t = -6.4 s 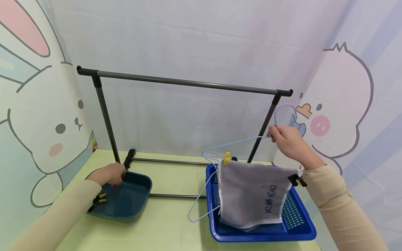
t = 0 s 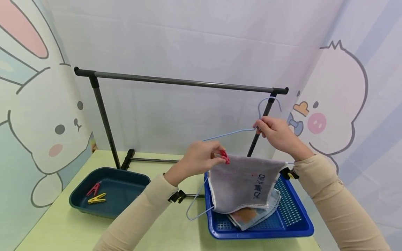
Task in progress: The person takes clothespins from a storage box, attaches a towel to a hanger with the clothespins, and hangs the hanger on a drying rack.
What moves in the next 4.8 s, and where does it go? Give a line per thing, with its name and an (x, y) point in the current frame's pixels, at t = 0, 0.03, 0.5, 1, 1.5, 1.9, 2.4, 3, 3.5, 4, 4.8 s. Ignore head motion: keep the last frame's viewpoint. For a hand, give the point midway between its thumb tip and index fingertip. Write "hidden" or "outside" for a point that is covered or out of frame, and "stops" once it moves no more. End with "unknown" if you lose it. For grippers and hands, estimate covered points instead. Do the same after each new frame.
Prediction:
gray towel with lettering: (243, 183) (243, 183) (242, 183) (243, 184) (244, 185) (245, 187) (245, 187) (245, 188) (245, 189) (247, 190) (248, 191)
yellow clothespin: hidden hidden hidden hidden (214, 147) (214, 151) (212, 153) stops
red clothespin: (224, 156) (226, 157) (234, 158) (239, 159) (246, 160) (252, 159) (257, 158) (264, 162) (267, 164) (274, 165) (276, 165)
left hand: (225, 160) (226, 160) (236, 162) (242, 161) (249, 162) (256, 162) (261, 160) (268, 164) (272, 166) (279, 167) (282, 171)
right hand: (257, 125) (257, 125) (255, 126) (256, 126) (258, 126) (258, 126) (258, 127) (259, 130) (258, 130) (261, 131) (262, 132)

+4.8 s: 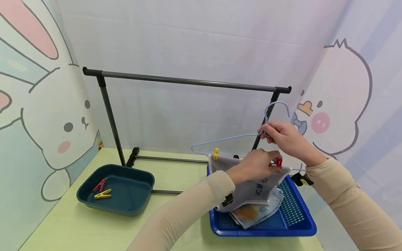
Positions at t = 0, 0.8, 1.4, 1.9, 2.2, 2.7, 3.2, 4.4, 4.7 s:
left hand: (284, 169) (282, 166) (285, 168) (287, 168) (287, 166) (287, 165) (288, 166) (276, 165) (272, 164)

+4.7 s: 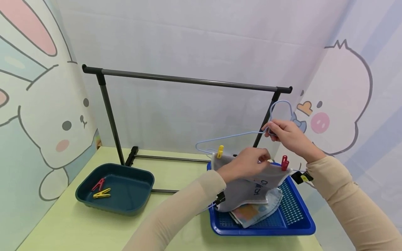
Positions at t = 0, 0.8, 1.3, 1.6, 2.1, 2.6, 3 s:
light blue wire hanger: (259, 132) (259, 132) (260, 130) (260, 129) (263, 126) (266, 114) (262, 102)
gray towel with lettering: (248, 188) (246, 183) (246, 182) (246, 182) (248, 180) (248, 173) (243, 164)
yellow clothespin: (220, 151) (221, 150) (221, 150) (221, 150) (221, 147) (221, 138) (214, 128)
red clothespin: (285, 163) (284, 162) (284, 160) (284, 158) (283, 152) (287, 143) (282, 133)
left hand: (273, 164) (250, 144) (228, 138) (229, 140) (228, 136) (226, 124) (221, 113)
right hand: (268, 129) (267, 127) (267, 126) (267, 126) (275, 126) (282, 118) (283, 108)

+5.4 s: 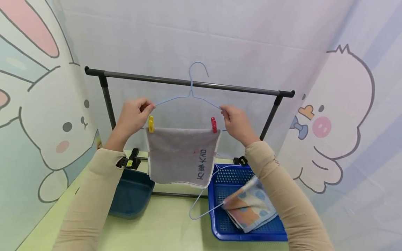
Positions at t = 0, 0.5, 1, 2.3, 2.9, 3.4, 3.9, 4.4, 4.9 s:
light blue wire hanger: (190, 96) (184, 100) (177, 103) (155, 105) (144, 105) stops
gray towel with lettering: (182, 158) (177, 158) (172, 159) (150, 161) (140, 159) (146, 157) stops
yellow clothespin: (151, 124) (147, 129) (141, 132) (119, 134) (108, 135) (114, 137) stops
red clothespin: (214, 125) (206, 127) (200, 126) (179, 127) (169, 125) (173, 124) (169, 120) stops
left hand: (152, 107) (146, 112) (140, 117) (117, 118) (104, 120) (108, 123) (100, 125) (86, 133) (90, 149)
right hand: (221, 110) (214, 112) (206, 113) (185, 114) (173, 114) (176, 113) (181, 114) (190, 124) (210, 143)

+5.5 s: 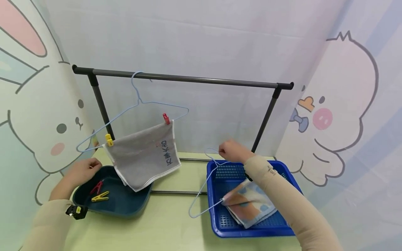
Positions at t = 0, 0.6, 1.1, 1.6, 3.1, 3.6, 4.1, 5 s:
light blue wire hanger: (218, 165) (218, 165) (213, 164) (211, 164) (218, 160) (219, 160) (221, 161) (232, 158)
yellow clothespin: (100, 197) (100, 197) hidden hidden (99, 198) hidden hidden (106, 187)
left hand: (97, 169) (109, 187) (110, 195) unknown
right hand: (222, 156) (223, 165) (223, 166) (222, 167) (224, 163) (224, 163) (226, 164) (237, 155)

